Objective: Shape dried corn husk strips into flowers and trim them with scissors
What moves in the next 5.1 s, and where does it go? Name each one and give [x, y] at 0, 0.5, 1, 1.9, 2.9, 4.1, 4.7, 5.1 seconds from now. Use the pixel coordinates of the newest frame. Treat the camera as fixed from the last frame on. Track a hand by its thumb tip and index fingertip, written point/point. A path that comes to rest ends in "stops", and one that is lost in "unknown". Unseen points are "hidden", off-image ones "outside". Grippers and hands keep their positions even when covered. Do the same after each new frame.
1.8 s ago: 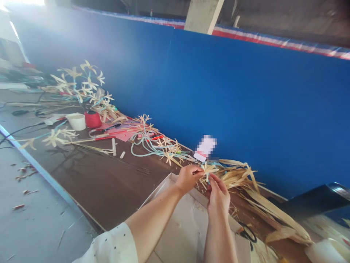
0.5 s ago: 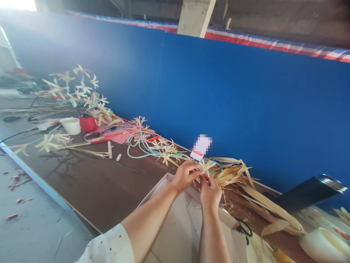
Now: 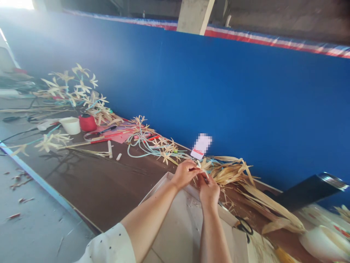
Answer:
right hand: [198, 173]/[197, 172] [198, 173]/[196, 173] [206, 174]/[208, 167] [208, 171]/[210, 173] stops

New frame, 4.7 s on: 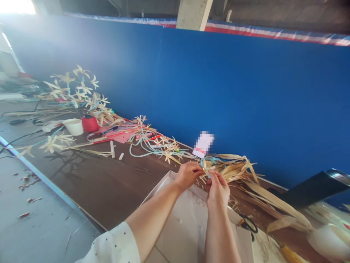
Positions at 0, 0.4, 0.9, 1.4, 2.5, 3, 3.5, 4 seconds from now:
right hand: [210, 170]/[211, 171] [211, 170]/[212, 171] [214, 169]/[213, 169] [211, 169]/[211, 171] [211, 170]/[212, 171] [213, 170]/[212, 170] [212, 170]/[212, 169] [201, 171]/[201, 169]

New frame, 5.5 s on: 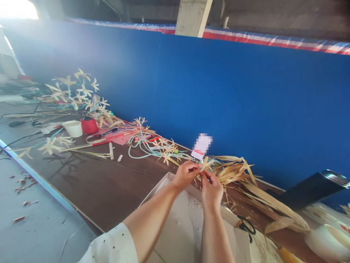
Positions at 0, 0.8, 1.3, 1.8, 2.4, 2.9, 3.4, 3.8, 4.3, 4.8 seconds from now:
corn husk flower with light blue stem: [205, 166] [202, 167] [200, 167] [202, 170] [203, 168] [198, 164] stops
left hand: [202, 170]/[202, 168] [200, 169]/[201, 169] [195, 166]/[198, 167] [197, 169]/[202, 169] [196, 169]/[200, 171] [195, 166]/[195, 166] stops
right hand: [202, 171]/[202, 170] [200, 171]/[202, 169] [201, 171]/[199, 170] [200, 171]/[201, 172] [201, 171]/[200, 172] [209, 172]/[211, 173] [206, 171]/[205, 172] [204, 172]/[205, 171] [205, 172]/[205, 170] [209, 171]/[209, 173]

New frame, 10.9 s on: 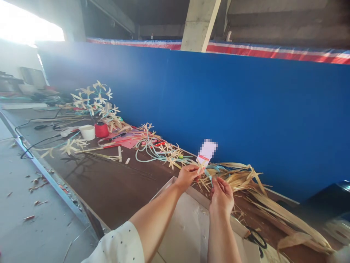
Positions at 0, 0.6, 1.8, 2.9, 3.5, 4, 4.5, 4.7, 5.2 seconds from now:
black-handled scissors: [254, 236] [254, 236] [254, 236] [263, 221] [221, 181] [217, 194] stops
left hand: [204, 170]/[204, 172] [200, 170]/[202, 170] [200, 173]/[202, 172] [199, 171]/[201, 171] [197, 170]/[200, 169] [194, 167]/[198, 164] stops
right hand: [214, 177]/[217, 178] [212, 177]/[219, 173] [249, 197]/[246, 194] [269, 227]/[260, 211] [220, 182]/[220, 176] [216, 194]/[213, 188] [214, 197]/[212, 190] stops

